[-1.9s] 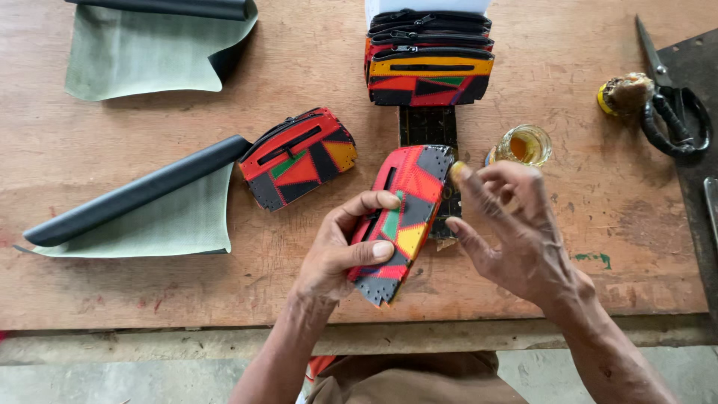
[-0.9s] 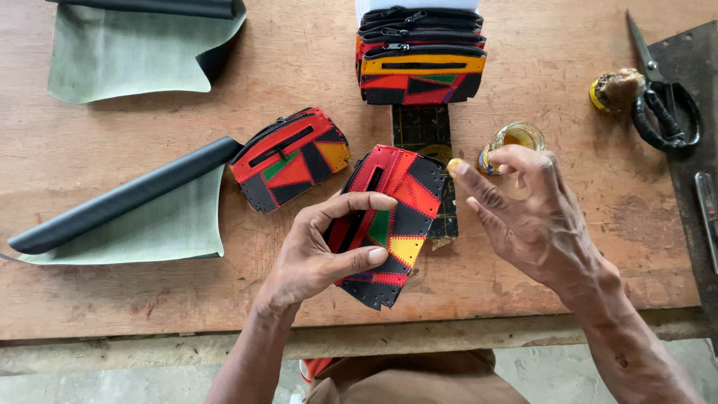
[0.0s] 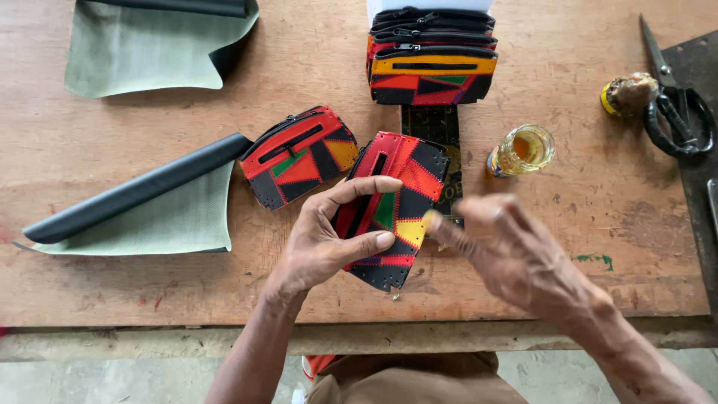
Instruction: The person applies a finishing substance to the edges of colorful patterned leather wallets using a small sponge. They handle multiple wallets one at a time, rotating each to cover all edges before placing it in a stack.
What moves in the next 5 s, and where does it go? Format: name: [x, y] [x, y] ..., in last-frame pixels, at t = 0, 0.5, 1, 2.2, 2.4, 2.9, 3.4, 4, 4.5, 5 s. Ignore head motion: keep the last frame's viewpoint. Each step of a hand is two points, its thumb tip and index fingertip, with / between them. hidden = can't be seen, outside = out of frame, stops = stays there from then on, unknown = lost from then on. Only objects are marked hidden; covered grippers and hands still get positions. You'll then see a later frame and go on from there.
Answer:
patchwork leather wallet with red band and green triangle: [393, 211] [388, 201] [383, 198] [370, 251] [371, 257] [371, 255] [369, 250] [366, 231] [365, 218] [364, 209]
left hand: [394, 240]/[396, 185] [390, 234]/[392, 181] [389, 229]/[387, 175] [359, 286]/[362, 255] [357, 295]/[363, 261] [358, 294]/[362, 262] [361, 289]/[364, 256] [363, 271]/[361, 239] [364, 257]/[363, 223] [365, 247]/[359, 215]
right hand: [462, 246]/[427, 217] [452, 264]/[423, 242] [447, 270]/[412, 236] [477, 272]/[487, 190] [448, 300]/[454, 190] [456, 324]/[435, 256] [446, 294]/[429, 211] [441, 299]/[412, 274] [445, 287]/[423, 257] [432, 311]/[409, 288]

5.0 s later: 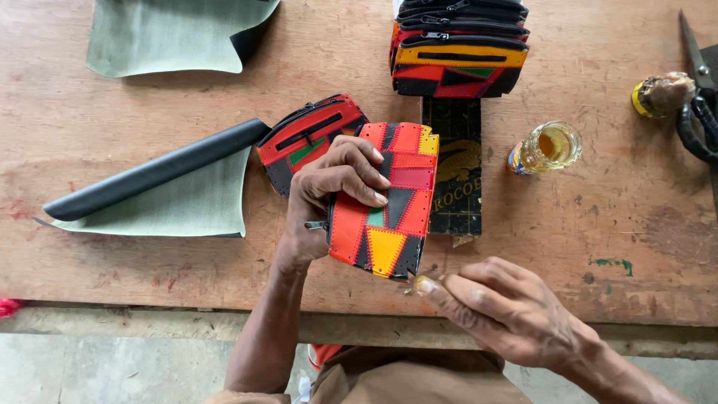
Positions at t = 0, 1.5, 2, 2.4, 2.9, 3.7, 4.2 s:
patchwork leather wallet with red band and green triangle: [384, 200] [376, 177] [393, 183] [392, 178] [391, 176] [398, 178] [401, 178]
left hand: [382, 239]/[378, 206] [378, 191]/[383, 170] [397, 195]/[402, 175] [400, 189]/[403, 169] [398, 182]/[400, 166] [403, 189]/[406, 168] [408, 186]/[410, 169]
right hand: [445, 306]/[425, 282] [590, 186]/[631, 148] [452, 274]/[476, 175] [451, 250]/[450, 181] [462, 228]/[440, 203] [559, 198]/[579, 161] [449, 267]/[468, 180]

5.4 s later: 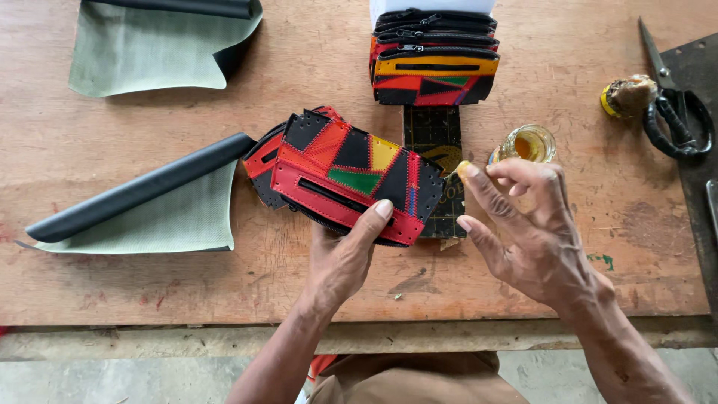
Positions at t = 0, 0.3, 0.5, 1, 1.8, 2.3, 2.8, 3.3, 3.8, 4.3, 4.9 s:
patchwork leather wallet with red band and green triangle: [357, 180] [355, 176] [352, 175] [352, 170] [349, 170] [346, 168] [333, 182] [314, 223] [315, 226] [308, 221] [305, 207]
left hand: [382, 208]/[371, 187] [381, 204]/[370, 186] [379, 201]/[366, 177] [378, 197]/[365, 176] [377, 192]/[360, 173] [373, 191]/[357, 172] [358, 198]/[360, 171] [331, 182]/[334, 199] [335, 180]/[336, 200] [324, 177]/[330, 196] [326, 163]/[327, 182]
right hand: [460, 226]/[461, 172] [455, 238]/[439, 210] [447, 239]/[435, 195] [455, 237]/[430, 209] [457, 235]/[421, 213] [454, 241]/[418, 223] [542, 193]/[547, 159] [465, 273]/[471, 194] [427, 282]/[416, 245] [414, 278]/[407, 217] [410, 270]/[401, 243]

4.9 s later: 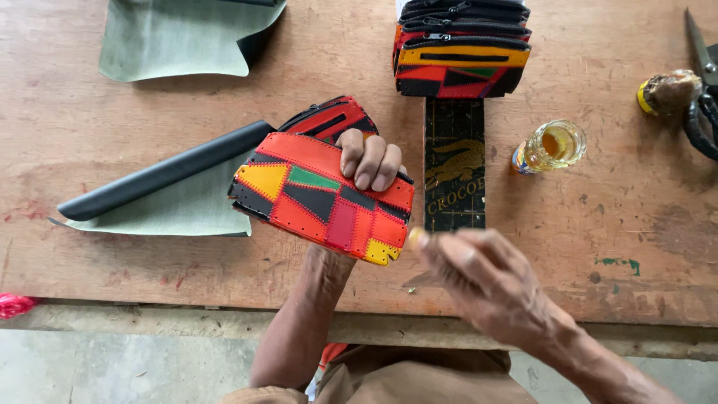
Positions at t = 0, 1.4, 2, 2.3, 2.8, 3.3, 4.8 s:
patchwork leather wallet with red band and green triangle: [323, 198] [322, 199] [319, 192] [318, 194] [317, 200] [471, 92] [462, 80]
left hand: [346, 155]/[346, 173] [342, 153]/[343, 173] [328, 146]/[336, 167] [332, 148]/[337, 170] [324, 148]/[337, 176] [455, 79]/[459, 64] [453, 61]/[506, 16]
right hand: [426, 265]/[418, 238] [493, 242]/[513, 181] [413, 287]/[406, 228] [409, 274]/[397, 229] [426, 268]/[411, 242] [464, 287]/[459, 259] [474, 279]/[473, 246]

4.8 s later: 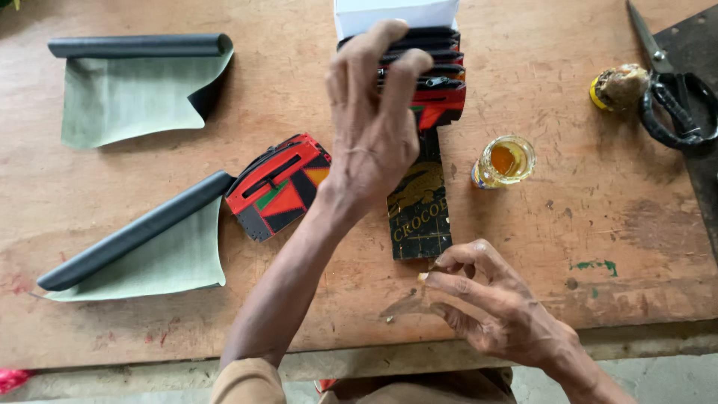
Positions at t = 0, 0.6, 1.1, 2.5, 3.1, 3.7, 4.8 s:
patchwork leather wallet with red band and grey and yellow corners: [279, 187] [287, 206] [301, 222] [341, 243] [353, 240] [357, 230] [353, 233]
left hand: [386, 105]/[421, 65] [331, 217]/[293, 156] [332, 242]/[305, 204] [358, 236]/[365, 189] [374, 237]/[374, 191] [376, 234]/[371, 184] [367, 235]/[370, 188]
right hand: [435, 314]/[426, 284] [445, 296]/[437, 261] [513, 221]/[508, 171] [434, 304]/[441, 214] [403, 303]/[390, 238] [414, 274]/[394, 235] [523, 203]/[561, 153]

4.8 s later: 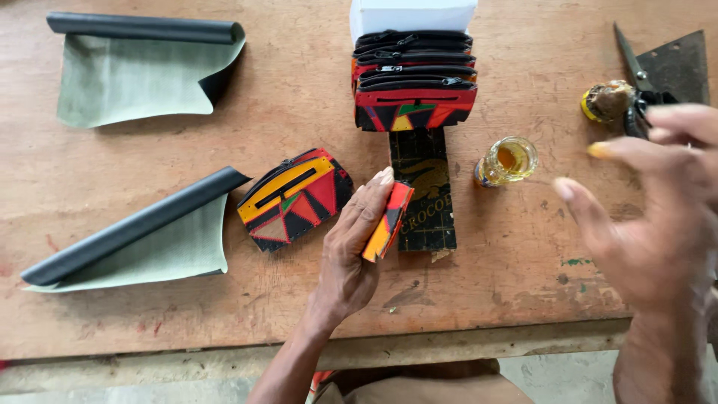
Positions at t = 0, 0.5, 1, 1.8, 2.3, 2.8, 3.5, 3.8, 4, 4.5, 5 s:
patchwork leather wallet with red band and grey and yellow corners: [385, 221] [382, 214] [382, 213] [347, 221] [346, 220] [345, 220] [340, 214] [339, 213] [335, 214] [353, 254] [351, 267]
left hand: [380, 226]/[388, 179] [366, 229]/[376, 174] [382, 227]/[376, 175] [370, 231]/[385, 189] [372, 231]/[388, 189] [367, 232]/[386, 189] [352, 230]/[378, 177] [348, 230]/[375, 174] [347, 229]/[371, 172] [358, 239]/[359, 214] [389, 260]/[384, 246]
right hand: [538, 197]/[576, 150] [414, 283]/[397, 236] [417, 280]/[382, 258] [437, 249]/[416, 224] [454, 236]/[423, 212] [448, 231]/[420, 211] [439, 267]/[410, 235] [449, 260]/[414, 232] [435, 281]/[399, 261] [516, 210]/[520, 166] [556, 197]/[593, 157]

